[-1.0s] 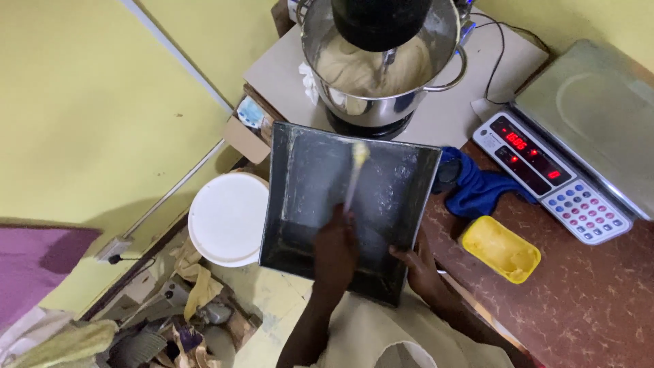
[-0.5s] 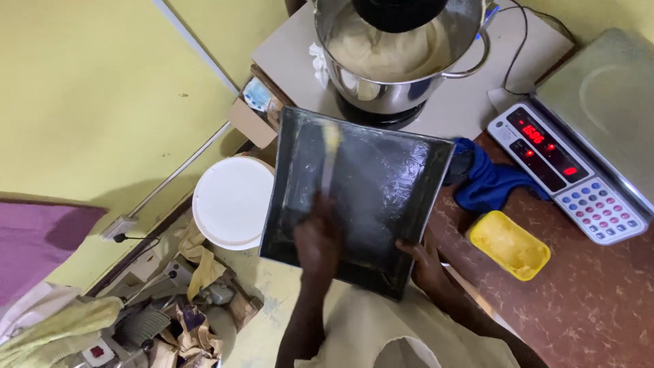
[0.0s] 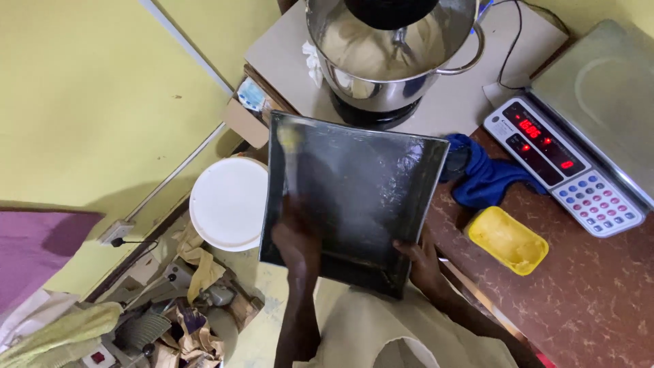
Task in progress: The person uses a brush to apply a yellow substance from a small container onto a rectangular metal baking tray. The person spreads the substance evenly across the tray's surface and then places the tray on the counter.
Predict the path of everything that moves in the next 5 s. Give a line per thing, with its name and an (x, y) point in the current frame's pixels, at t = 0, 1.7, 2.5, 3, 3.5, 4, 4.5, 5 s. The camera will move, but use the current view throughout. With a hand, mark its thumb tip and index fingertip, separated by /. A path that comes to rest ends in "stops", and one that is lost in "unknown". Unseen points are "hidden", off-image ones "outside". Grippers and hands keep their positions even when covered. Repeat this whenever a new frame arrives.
dark metal baking tray: (353, 202) (341, 237) (340, 220) (336, 227) (331, 223) (329, 229) (384, 247) (515, 307)
pastry brush with pale handle: (290, 166) (313, 226) (321, 190) (288, 198) (387, 202) (313, 197) (355, 232) (356, 235)
left hand: (307, 210)/(304, 200) (267, 235)/(264, 254) (319, 234)/(327, 241) (290, 224)/(304, 225) (365, 239)/(367, 239) (317, 237)/(319, 235) (332, 280)/(338, 284) (339, 279)/(344, 287)
right hand: (397, 237)/(413, 202) (412, 249)/(386, 202) (389, 237)/(397, 207) (385, 247)/(387, 222) (380, 252)/(386, 218) (382, 254)/(393, 215) (419, 300)/(436, 264) outside/(528, 357)

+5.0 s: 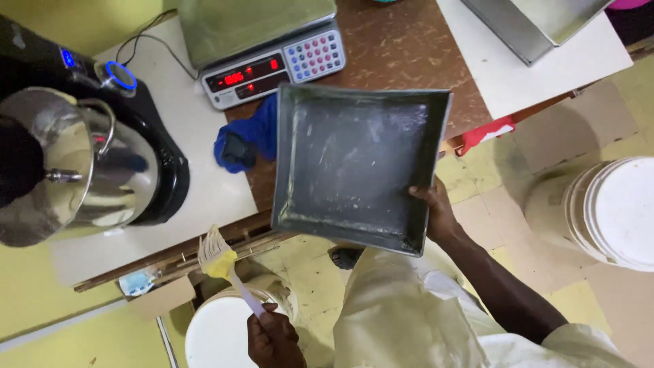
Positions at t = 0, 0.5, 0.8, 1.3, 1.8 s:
dark metal baking tray: (358, 166) (441, 110) (443, 104) (456, 55) (442, 54)
pastry brush with pale handle: (233, 278) (311, 209) (339, 194) (343, 168) (318, 190)
left hand: (262, 314)/(278, 309) (341, 241)/(351, 242) (373, 224)/(381, 227) (373, 201)/(381, 199) (340, 226)/(330, 216)
right hand: (411, 190)/(405, 173) (490, 133)/(481, 121) (499, 99)/(484, 97) (520, 41)/(531, 25) (361, 165)/(355, 128)

